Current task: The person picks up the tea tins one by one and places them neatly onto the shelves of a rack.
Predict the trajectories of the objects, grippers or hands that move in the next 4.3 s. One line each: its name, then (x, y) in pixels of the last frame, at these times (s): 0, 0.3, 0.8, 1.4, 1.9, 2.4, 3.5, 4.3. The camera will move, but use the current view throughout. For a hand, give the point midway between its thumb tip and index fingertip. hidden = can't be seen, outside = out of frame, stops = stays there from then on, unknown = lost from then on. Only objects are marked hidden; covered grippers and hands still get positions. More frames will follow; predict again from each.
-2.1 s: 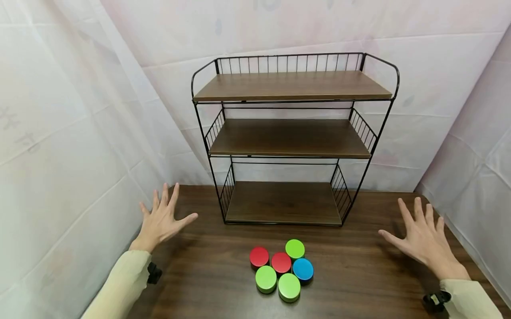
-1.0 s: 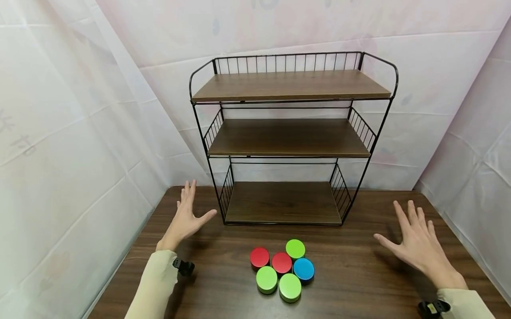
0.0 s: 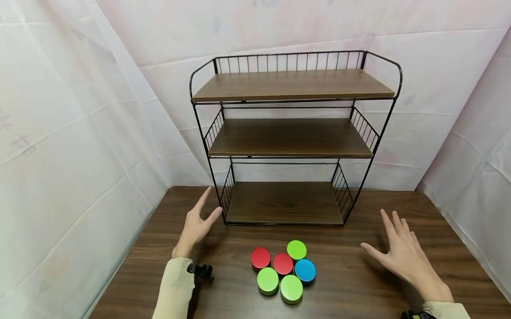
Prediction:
left hand: (207, 198) (212, 196) (215, 195) (216, 193) (215, 190) (217, 190) stops
right hand: (367, 227) (361, 232) (344, 236) (334, 228) (324, 226) (314, 234) (296, 239) (288, 245)

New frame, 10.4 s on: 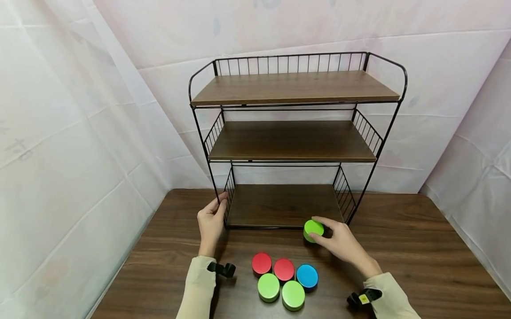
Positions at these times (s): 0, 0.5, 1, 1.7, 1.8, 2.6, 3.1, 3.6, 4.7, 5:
green round tea tin: (313, 230) (317, 221) (320, 218) (322, 217) stops
right hand: (305, 227) (310, 217) (311, 214) (315, 212) (315, 212) (315, 209) (315, 209) (315, 210) (325, 217) (327, 215)

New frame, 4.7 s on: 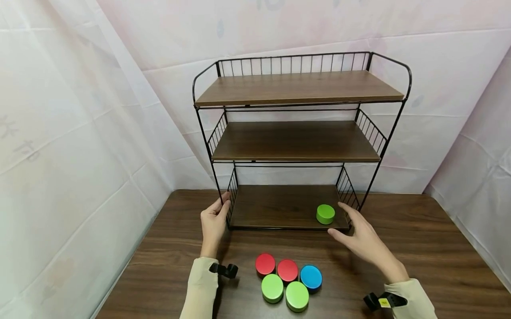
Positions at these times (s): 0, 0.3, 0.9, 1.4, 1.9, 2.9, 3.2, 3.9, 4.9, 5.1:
right hand: (329, 217) (330, 215) (332, 215) (330, 216) (330, 215) (324, 219) (322, 221) (308, 229) (288, 247) (284, 253)

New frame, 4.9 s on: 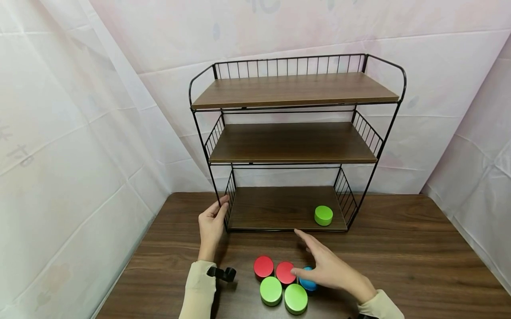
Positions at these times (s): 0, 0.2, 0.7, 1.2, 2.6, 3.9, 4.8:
red round tea tin: (286, 273) (286, 273) (286, 273) (286, 273) (286, 274) (288, 272) (294, 262)
right hand: (287, 250) (283, 255) (277, 264) (275, 269) (275, 273) (275, 270) (280, 261)

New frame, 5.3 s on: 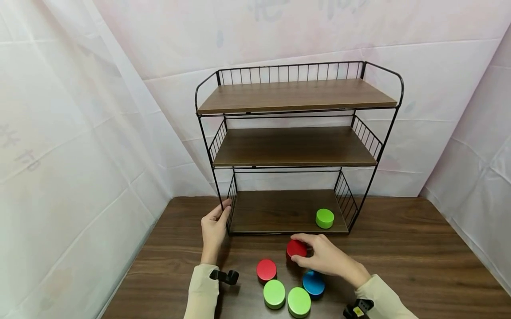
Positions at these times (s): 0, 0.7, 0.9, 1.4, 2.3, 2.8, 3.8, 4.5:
red round tea tin: (296, 250) (291, 236) (289, 232) (280, 225) (265, 220) (260, 218) (253, 218) (253, 216)
right hand: (283, 249) (280, 236) (278, 231) (269, 224) (254, 218) (249, 218) (242, 217) (243, 214)

